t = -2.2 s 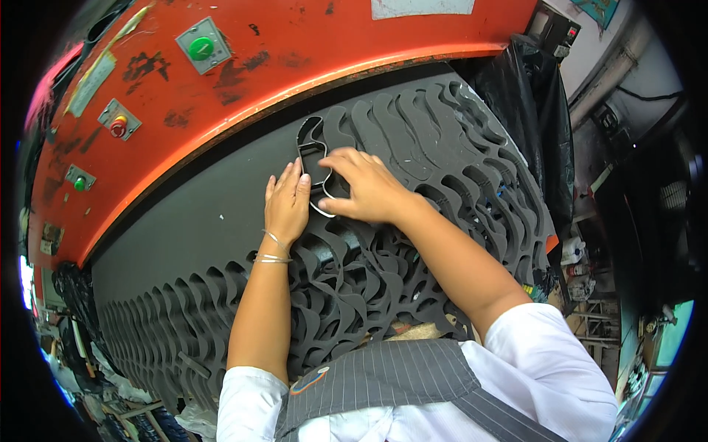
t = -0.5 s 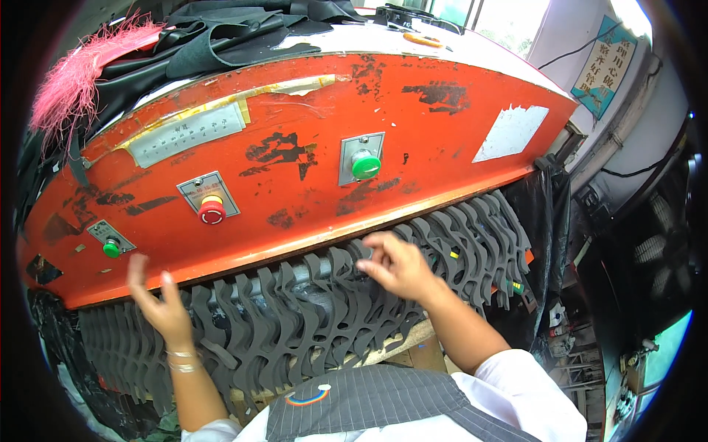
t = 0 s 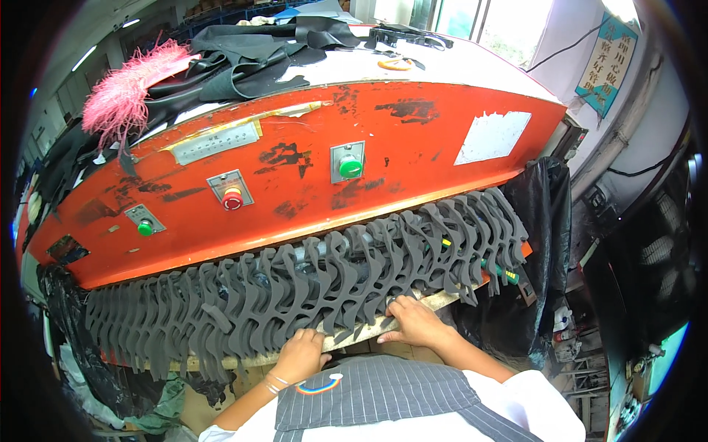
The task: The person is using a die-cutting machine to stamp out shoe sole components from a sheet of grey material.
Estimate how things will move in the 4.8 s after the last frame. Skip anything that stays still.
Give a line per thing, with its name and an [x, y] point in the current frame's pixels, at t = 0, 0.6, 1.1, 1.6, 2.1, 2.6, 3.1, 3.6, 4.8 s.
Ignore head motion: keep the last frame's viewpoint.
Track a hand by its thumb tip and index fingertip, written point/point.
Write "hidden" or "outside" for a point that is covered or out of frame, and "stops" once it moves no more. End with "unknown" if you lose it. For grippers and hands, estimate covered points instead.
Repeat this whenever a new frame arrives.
curved metal cutting die: hidden hidden [386, 228] [393, 251] [404, 244] [375, 264] [377, 253] [380, 239] hidden
grey sheet with cut-outs: [315, 278] [285, 286] [338, 298] [364, 316] [364, 316] [364, 316] [361, 311] [317, 314] [317, 314]
sliding press table with cream cutting board: [348, 336] [325, 327] [357, 366] [438, 386] [438, 386] [438, 386] [438, 386] [438, 386] [349, 369]
left hand: [331, 360]/[324, 339] [332, 339]/[324, 329] [347, 386]/[330, 374] [403, 287]/[398, 281] [376, 264]/[367, 250] [360, 278]/[348, 254] [369, 270]/[351, 243] [124, 238]/[94, 240] [353, 379]/[354, 372]
right hand: [382, 339]/[393, 316] [384, 326]/[383, 302] [396, 364]/[396, 346] [400, 269]/[393, 258] [403, 252]/[394, 247] [378, 313]/[383, 274] [384, 294]/[383, 265] [380, 197]/[395, 169] [411, 364]/[412, 338]

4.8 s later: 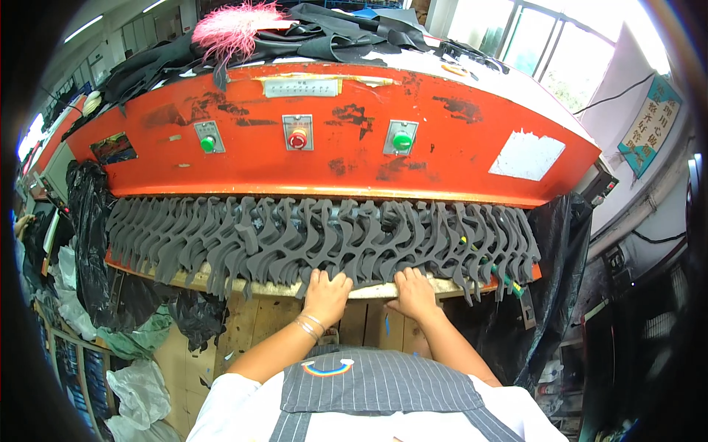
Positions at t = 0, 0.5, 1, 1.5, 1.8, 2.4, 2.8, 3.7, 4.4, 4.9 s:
curved metal cutting die: hidden hidden [397, 232] [403, 248] [401, 235] [378, 246] [380, 246] hidden hidden hidden
grey sheet with cut-outs: [326, 238] [330, 243] [348, 301] [348, 301] [348, 301] [348, 301] [351, 302] [261, 260] [261, 260] [297, 272]
sliding press table with cream cutting board: [343, 292] [344, 293] [419, 393] [419, 393] [419, 393] [419, 393] [419, 393] [419, 393] [265, 330] [295, 328]
left hand: [342, 294]/[345, 288] [343, 304]/[341, 289] [398, 264]/[393, 255] [399, 279]/[387, 260] [378, 259]/[375, 243] [366, 260]/[362, 240] [369, 259]/[366, 238] [240, 252]/[242, 260] [304, 349]/[301, 325] [297, 340]/[290, 316]
right hand: [391, 304]/[399, 281] [388, 305]/[398, 282] [405, 256]/[404, 246] [401, 261]/[398, 257] [403, 248]/[402, 246] [374, 294]/[384, 271] [378, 291]/[385, 268] [373, 220]/[382, 220] [339, 356]/[338, 333] [328, 340]/[330, 318]

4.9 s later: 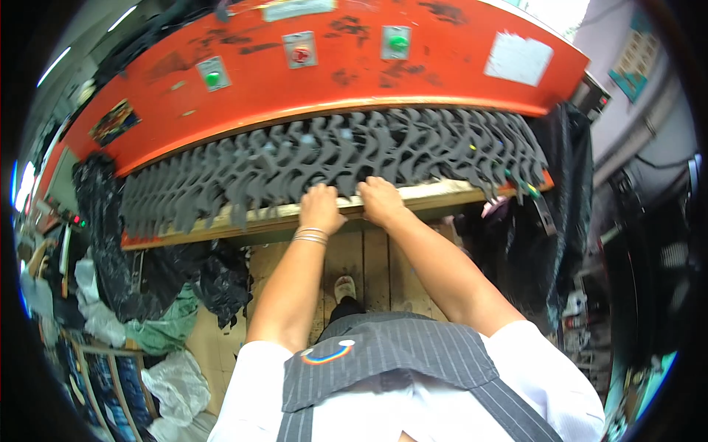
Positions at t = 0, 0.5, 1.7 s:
curved metal cutting die: hidden [379, 94] [359, 96]
grey sheet with cut-outs: [326, 160] [352, 165] [352, 165]
sliding press table with cream cutting board: [337, 208] [374, 205] [374, 205]
left hand: [342, 217]/[332, 197] [365, 168]/[354, 172] [347, 111]/[344, 104]
right hand: [367, 212]/[364, 191] [378, 125]/[376, 121] [356, 114]/[354, 104]

